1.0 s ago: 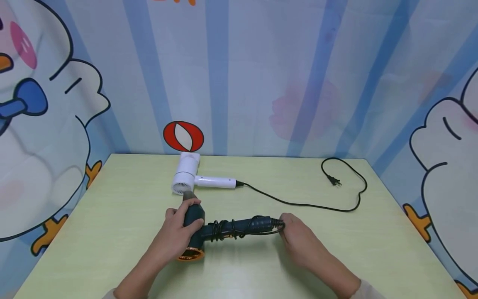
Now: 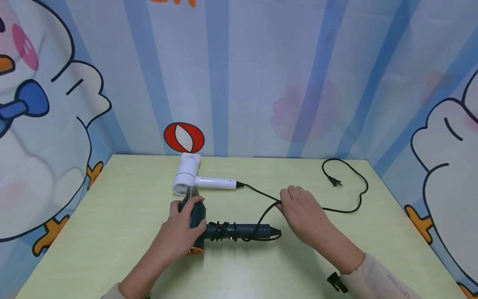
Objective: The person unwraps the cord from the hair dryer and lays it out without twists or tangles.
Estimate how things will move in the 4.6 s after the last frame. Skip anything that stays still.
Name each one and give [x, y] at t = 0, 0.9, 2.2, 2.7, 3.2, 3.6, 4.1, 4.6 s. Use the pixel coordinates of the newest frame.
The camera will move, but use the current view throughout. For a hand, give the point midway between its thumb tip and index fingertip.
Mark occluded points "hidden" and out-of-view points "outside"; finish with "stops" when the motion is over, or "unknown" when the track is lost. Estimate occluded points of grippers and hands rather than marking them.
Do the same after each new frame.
dark teal hair dryer: [211, 230] [206, 223] [205, 219] [204, 217] [202, 217] [203, 218] stops
black power cord of the dark teal hair dryer: [254, 232] [245, 227] [236, 233] [235, 230] [237, 226] [240, 223] [239, 223] [238, 212]
left hand: [207, 204] [201, 198] [197, 194] stops
right hand: [279, 202] [275, 219] [269, 241] [271, 238] [275, 231] [278, 224] [280, 216] [282, 207]

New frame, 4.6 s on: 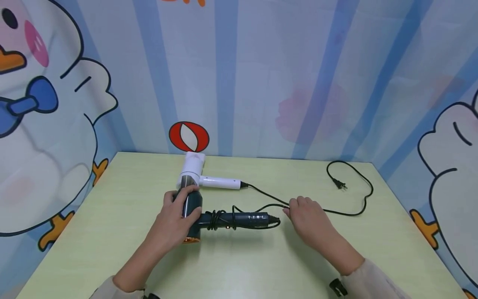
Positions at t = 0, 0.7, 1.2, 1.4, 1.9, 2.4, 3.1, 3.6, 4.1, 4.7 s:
black power cord of the dark teal hair dryer: [242, 212] [240, 208] [243, 206] [244, 206] [246, 208] [246, 213] [240, 224] [237, 230] [234, 233] [233, 237]
right hand: [286, 208] [287, 198] [289, 191] [290, 187] [294, 183] [292, 189] [290, 204] [284, 213] [280, 220] [278, 226]

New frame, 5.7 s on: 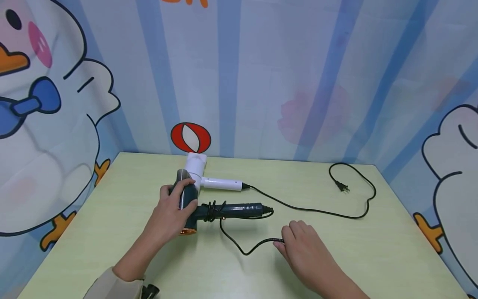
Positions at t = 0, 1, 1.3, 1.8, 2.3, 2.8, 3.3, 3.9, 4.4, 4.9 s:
black power cord of the dark teal hair dryer: [233, 241] [240, 227] [241, 228] [244, 222] [257, 207] [248, 203] [245, 200] [245, 203] [245, 205] [249, 216]
right hand: [278, 236] [284, 219] [285, 218] [285, 211] [285, 197] [283, 191] [280, 186] [282, 182] [284, 181] [287, 193]

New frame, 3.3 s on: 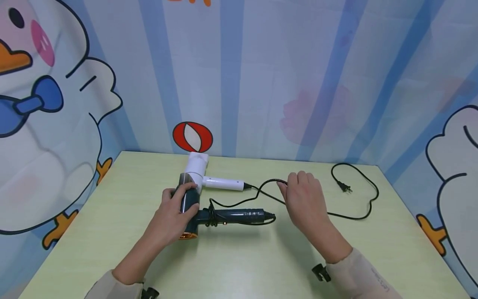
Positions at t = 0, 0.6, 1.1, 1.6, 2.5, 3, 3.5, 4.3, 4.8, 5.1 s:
dark teal hair dryer: [205, 216] [204, 217] [204, 218] [202, 216] [197, 215] stops
black power cord of the dark teal hair dryer: [246, 200] [247, 203] [247, 206] [251, 217] [244, 235] [245, 242] [243, 246] [245, 246] [250, 233] [256, 225]
right hand: [282, 186] [284, 183] [286, 181] [289, 193] [296, 223] [300, 232] [295, 233] [298, 231] [298, 213] [298, 206]

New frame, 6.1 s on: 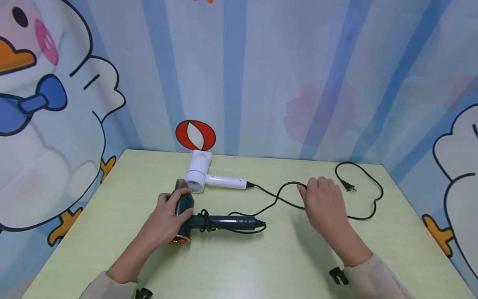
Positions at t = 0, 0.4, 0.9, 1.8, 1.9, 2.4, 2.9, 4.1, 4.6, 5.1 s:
dark teal hair dryer: [199, 221] [199, 222] [199, 222] [196, 219] [196, 218] [190, 217] [189, 214] stops
black power cord of the dark teal hair dryer: [261, 211] [261, 206] [262, 199] [259, 197] [260, 197] [262, 208] [264, 221] [248, 255] [249, 255] [256, 247]
left hand: [195, 195] [195, 196] [195, 196] [193, 194] [192, 194] [187, 192] [185, 190] stops
right hand: [301, 190] [304, 185] [308, 179] [318, 182] [319, 183] [323, 192] [329, 199] [318, 235] [320, 236] [334, 237]

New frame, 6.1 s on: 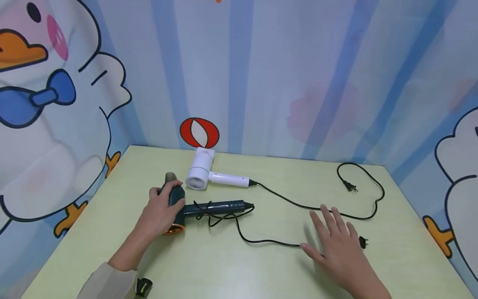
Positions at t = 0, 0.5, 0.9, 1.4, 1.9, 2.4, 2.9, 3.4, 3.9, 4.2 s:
black power cord of the dark teal hair dryer: [258, 242] [258, 242] [258, 242] [254, 243] [248, 247] [255, 237] [263, 235] stops
right hand: [302, 220] [289, 213] [279, 211] [261, 239] [255, 243] [270, 235] [274, 232] stops

